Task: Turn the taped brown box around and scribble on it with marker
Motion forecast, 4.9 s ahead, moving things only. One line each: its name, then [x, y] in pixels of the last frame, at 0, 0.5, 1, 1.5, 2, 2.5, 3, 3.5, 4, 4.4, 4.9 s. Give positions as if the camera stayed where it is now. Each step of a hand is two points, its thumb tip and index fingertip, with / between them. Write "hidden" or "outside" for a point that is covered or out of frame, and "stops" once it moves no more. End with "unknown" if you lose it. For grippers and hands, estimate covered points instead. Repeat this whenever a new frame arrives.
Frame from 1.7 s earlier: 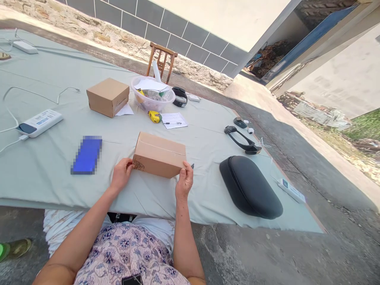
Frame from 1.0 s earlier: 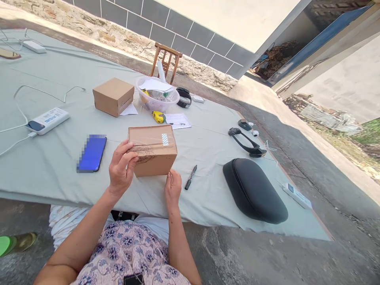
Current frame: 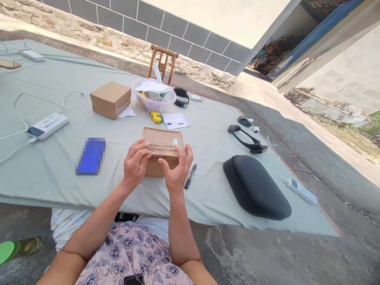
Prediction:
black marker pen: [191, 177] [191, 177] [191, 177] [191, 177] [191, 177] [191, 177] [183, 173] [187, 187] [146, 186] [156, 178] [189, 167]
left hand: [148, 154]/[151, 154] [148, 154]/[152, 155] [148, 155]/[142, 138] [147, 152]/[145, 137] [152, 167]/[139, 146] [148, 169]/[139, 151] [148, 169]/[139, 150] unknown
right hand: [161, 158]/[175, 147] [179, 157]/[175, 149] [177, 158]/[174, 150] [173, 159]/[173, 149] [172, 158]/[187, 144] [178, 168]/[175, 166] [185, 176]/[183, 173] [196, 178]/[204, 173] [152, 178]/[150, 176] [161, 172]/[160, 166] [188, 169]/[188, 160]

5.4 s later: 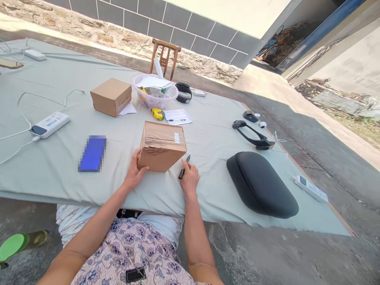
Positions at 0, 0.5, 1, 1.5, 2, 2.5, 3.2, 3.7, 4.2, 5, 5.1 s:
smartphone with blue screen: [93, 154] [93, 154] [93, 154] [95, 151] [105, 153] [105, 153] [139, 162] [136, 163] [108, 154] [88, 158] [88, 158]
left hand: [148, 166]/[140, 149] [147, 164]/[140, 148] [143, 163]/[137, 150] [90, 154]/[79, 154] [93, 149]/[94, 155] [95, 153]/[95, 157] [122, 165]/[121, 165] [119, 166]/[118, 168] [96, 154]/[92, 159] [133, 149]/[120, 124] [140, 150]/[128, 124]
right hand: [187, 171]/[182, 160] [188, 172]/[183, 159] [189, 172]/[188, 160] [189, 171]/[190, 162] [191, 171]/[192, 164] [196, 172]/[199, 166] [159, 189]/[146, 179] [137, 194]/[138, 189] [158, 181]/[157, 177] [166, 174]/[173, 163] [165, 174]/[173, 162]

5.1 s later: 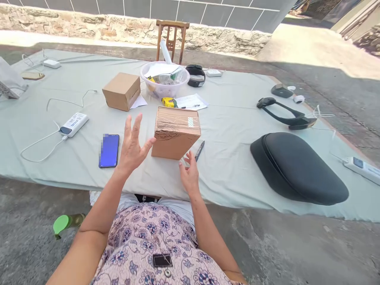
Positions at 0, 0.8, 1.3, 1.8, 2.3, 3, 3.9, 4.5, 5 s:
taped brown cardboard box: [175, 133] [163, 138] [160, 142] [159, 142] [160, 145] [166, 143] [158, 144] stops
left hand: [154, 140]/[140, 115] [139, 147]/[142, 141] [155, 142]/[140, 130] [152, 145]/[143, 134] [146, 139]/[146, 131] [161, 150]/[163, 140] [141, 147]/[145, 144] [142, 149]/[144, 140] [142, 149]/[144, 140]
right hand: [181, 162]/[189, 150] [175, 153]/[177, 144] [161, 145]/[173, 145] [187, 149]/[182, 145] [175, 170]/[171, 162] [178, 169]/[172, 158] [170, 163]/[167, 155] [173, 165]/[165, 158] [172, 167]/[166, 163]

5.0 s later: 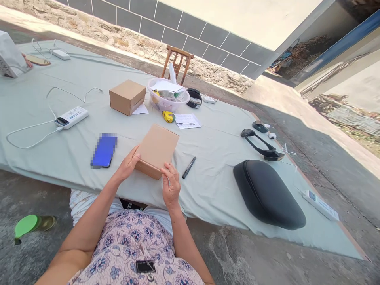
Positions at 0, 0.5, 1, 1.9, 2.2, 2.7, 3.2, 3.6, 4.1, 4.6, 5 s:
taped brown cardboard box: [156, 150] [159, 149] [168, 149] [170, 149] [167, 149] [167, 149] [162, 153] [161, 150] [159, 151] [160, 154] [161, 154]
left hand: [140, 153]/[142, 144] [141, 158]/[143, 146] [145, 166]/[146, 157] [158, 148]/[155, 134] [150, 155]/[148, 142] [142, 166]/[145, 163] [163, 180]/[158, 189] [144, 147]/[131, 135] [140, 156]/[133, 148] [150, 162]/[138, 151] [154, 163]/[137, 150]
right hand: [165, 175]/[160, 170] [166, 178]/[163, 173] [171, 176]/[177, 167] [187, 157]/[187, 147] [178, 167]/[177, 161] [170, 173]/[170, 176] [183, 168]/[181, 164] [178, 169]/[177, 169] [177, 172]/[187, 162] [170, 169]/[181, 166] [167, 165]/[178, 165]

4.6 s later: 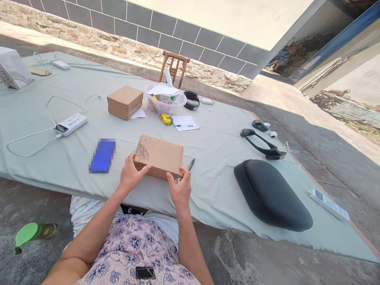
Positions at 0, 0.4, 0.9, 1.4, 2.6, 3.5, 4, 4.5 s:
left hand: [148, 166]/[136, 155] [152, 166]/[135, 154] [140, 162]/[135, 154] unknown
right hand: [168, 172]/[179, 168] [165, 168]/[176, 168] [179, 173]/[183, 165] [175, 172]/[179, 167] [177, 174]/[182, 165] [160, 182]/[159, 169] [155, 183]/[152, 169] [173, 177]/[175, 164]

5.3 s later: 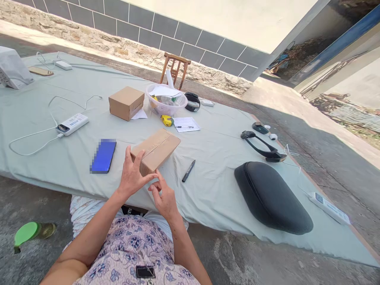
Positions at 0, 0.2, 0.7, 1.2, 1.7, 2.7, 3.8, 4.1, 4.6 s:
taped brown cardboard box: [154, 152] [155, 152] [158, 157] [160, 157] [159, 155] [158, 159] stops
left hand: [157, 174]/[144, 151] [154, 173]/[145, 152] [145, 173]/[146, 153] [135, 162]/[136, 146] [134, 168]/[135, 164] [145, 166]/[133, 159] [134, 172]/[134, 164] stops
right hand: [153, 186]/[154, 170] [158, 182]/[157, 169] [163, 177]/[165, 163] [174, 172]/[179, 166] [170, 180]/[170, 179] [173, 173]/[177, 175] [170, 183]/[170, 183] stops

